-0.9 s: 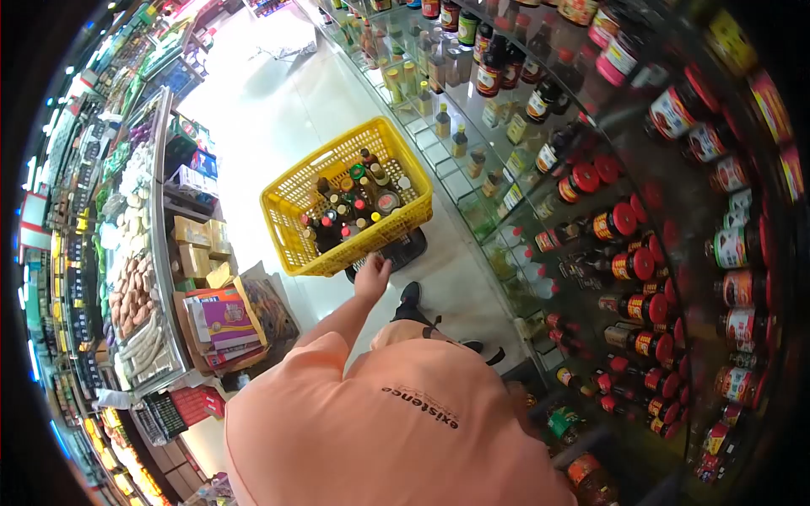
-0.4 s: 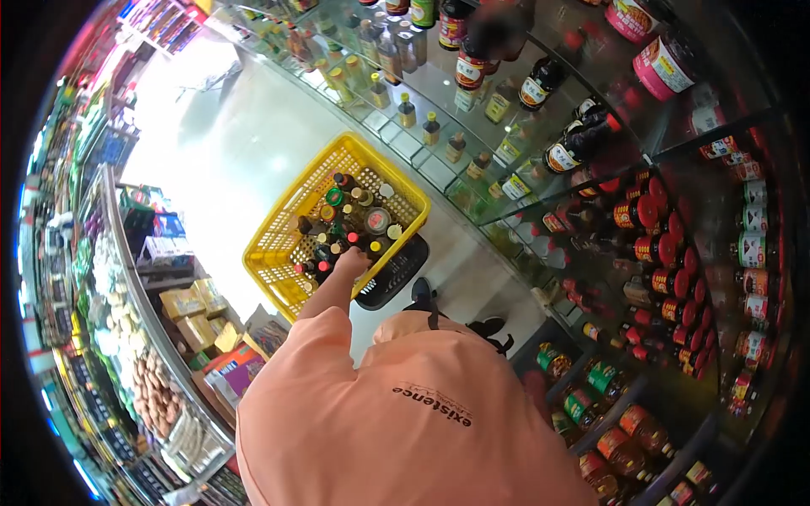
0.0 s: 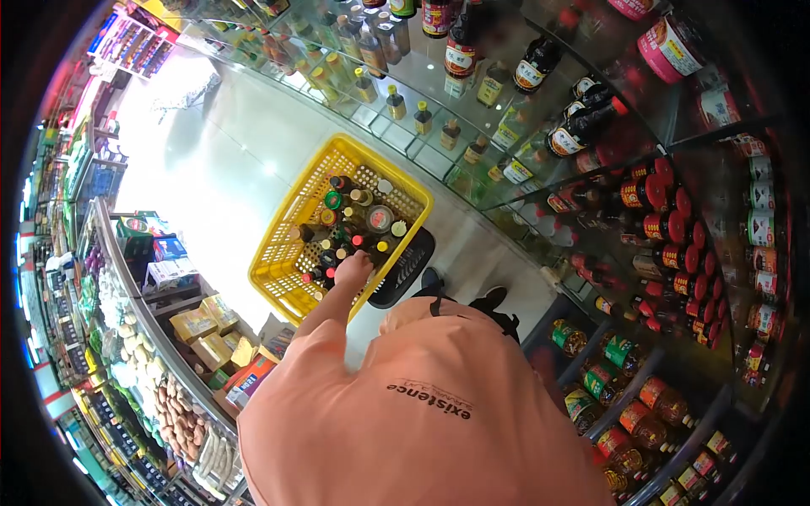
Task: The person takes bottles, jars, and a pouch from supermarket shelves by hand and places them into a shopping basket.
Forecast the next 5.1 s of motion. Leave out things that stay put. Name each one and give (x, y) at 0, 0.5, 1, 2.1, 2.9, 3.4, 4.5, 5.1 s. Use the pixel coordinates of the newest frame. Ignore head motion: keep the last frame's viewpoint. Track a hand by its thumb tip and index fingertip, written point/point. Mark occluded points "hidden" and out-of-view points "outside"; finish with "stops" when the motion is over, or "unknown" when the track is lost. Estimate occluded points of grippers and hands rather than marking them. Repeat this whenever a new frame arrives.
dark sauce bottle with red label: (363, 262) (328, 284) (486, 292) (602, 345) (623, 306) (625, 256) (619, 234) hidden
left hand: (368, 264)/(363, 257) (338, 285)/(328, 274) (496, 283)/(496, 239) (556, 388)/(568, 336) (471, 359)/(467, 349) (441, 400)/(433, 394) (411, 367)/(406, 362) (349, 266)/(333, 253)
right hand: (529, 358)/(531, 357) (497, 283)/(500, 273) (468, 297)/(488, 260) (634, 348)/(621, 326) (616, 313)/(628, 305) (618, 262)/(629, 253) (616, 237)/(629, 227) (517, 343)/(519, 336)

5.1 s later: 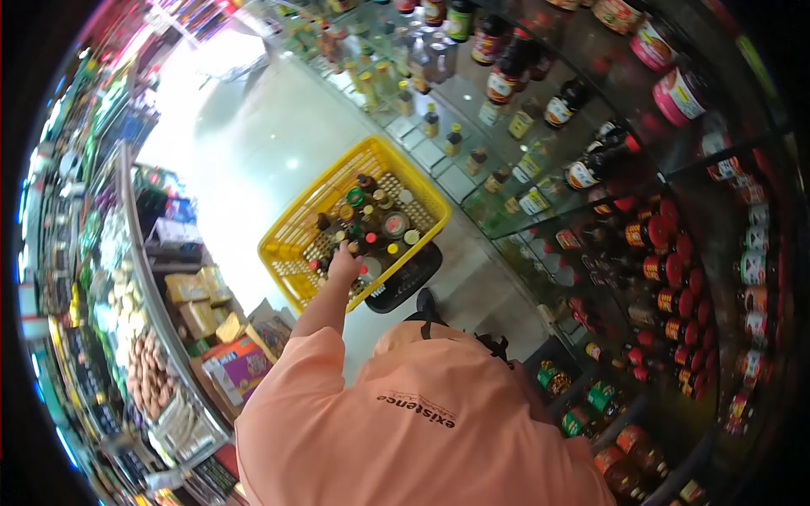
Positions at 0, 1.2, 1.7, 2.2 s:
dark bottle with orange label: (351, 253) (368, 256) (558, 358) (618, 386)
left hand: (360, 258)/(347, 244) (346, 256)/(338, 248) (573, 348)/(585, 332) (577, 406)/(593, 371)
right hand: (505, 368)/(507, 362) (503, 301)/(506, 293) (548, 361)/(552, 328) (638, 391)/(639, 378)

